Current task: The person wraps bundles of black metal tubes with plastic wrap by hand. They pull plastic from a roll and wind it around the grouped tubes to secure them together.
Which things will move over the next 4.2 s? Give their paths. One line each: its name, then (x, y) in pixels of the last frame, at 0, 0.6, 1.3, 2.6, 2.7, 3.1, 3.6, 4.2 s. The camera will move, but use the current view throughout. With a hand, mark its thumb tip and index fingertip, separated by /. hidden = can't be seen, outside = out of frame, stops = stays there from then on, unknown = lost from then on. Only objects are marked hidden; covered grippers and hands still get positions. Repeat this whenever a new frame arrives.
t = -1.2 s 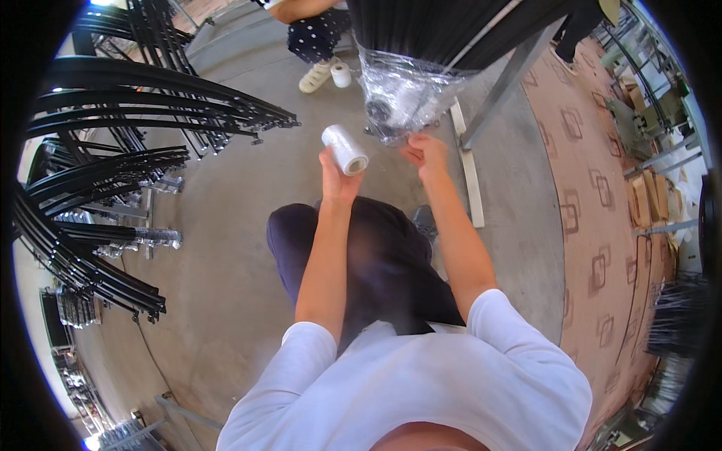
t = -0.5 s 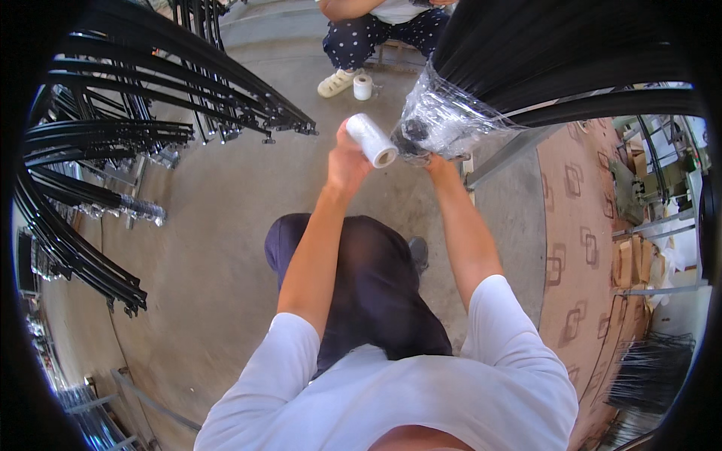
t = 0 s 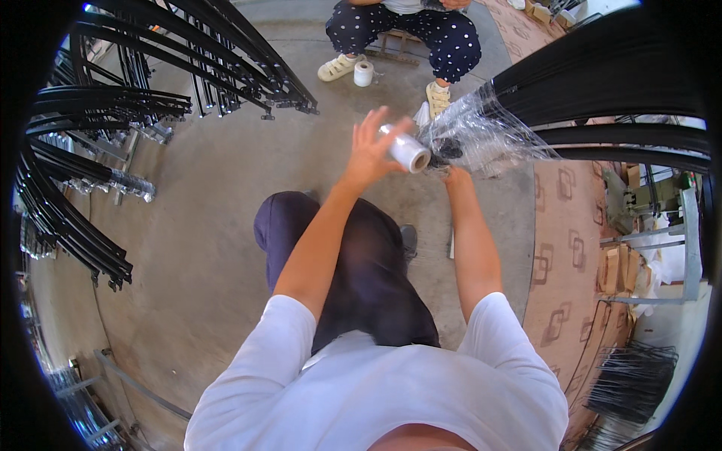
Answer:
roll of clear plastic wrap: (405, 149) (422, 138) hidden (458, 224) (452, 225) (419, 220) (384, 197) (415, 142)
left hand: (402, 160)/(396, 123) (431, 143)/(426, 124) (442, 163)/(444, 164) (454, 247)/(446, 210) (447, 243)/(441, 215) (423, 238)/(403, 210) (398, 216)/(369, 191) (413, 162)/(400, 131)
right hand: (461, 140)/(449, 133) (463, 172)/(451, 162) (459, 172)/(446, 159) (473, 234)/(468, 217) (475, 231)/(466, 216) (475, 158)/(461, 153) (453, 152)/(439, 146) (450, 149)/(440, 137)

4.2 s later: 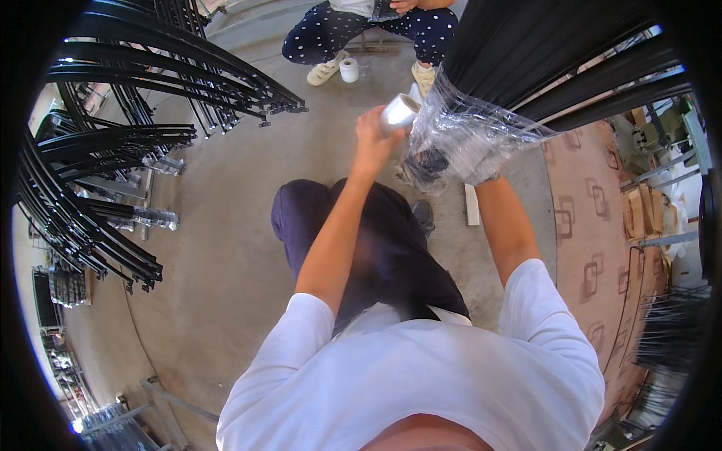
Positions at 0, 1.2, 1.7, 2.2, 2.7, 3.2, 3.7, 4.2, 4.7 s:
roll of clear plastic wrap: (397, 115) (420, 89) (449, 82) (465, 125) (481, 181) (470, 126) (480, 139) (477, 132) (487, 124)
left hand: (401, 133)/(382, 108) (444, 159)/(413, 116) (438, 150)/(414, 112) (443, 158)/(415, 118) (436, 158)/(417, 128) (419, 137)/(407, 107) (420, 127)/(407, 93) (402, 63)/(413, 67) (402, 34)/(418, 31)
right hand: (430, 113)/(420, 106) (421, 104)/(416, 82) (458, 100)/(448, 91) (472, 131)/(459, 125) (496, 166)/(472, 162) (498, 116)/(471, 101) (499, 117)/(470, 100) (501, 120)/(476, 106) (515, 114)/(493, 97)

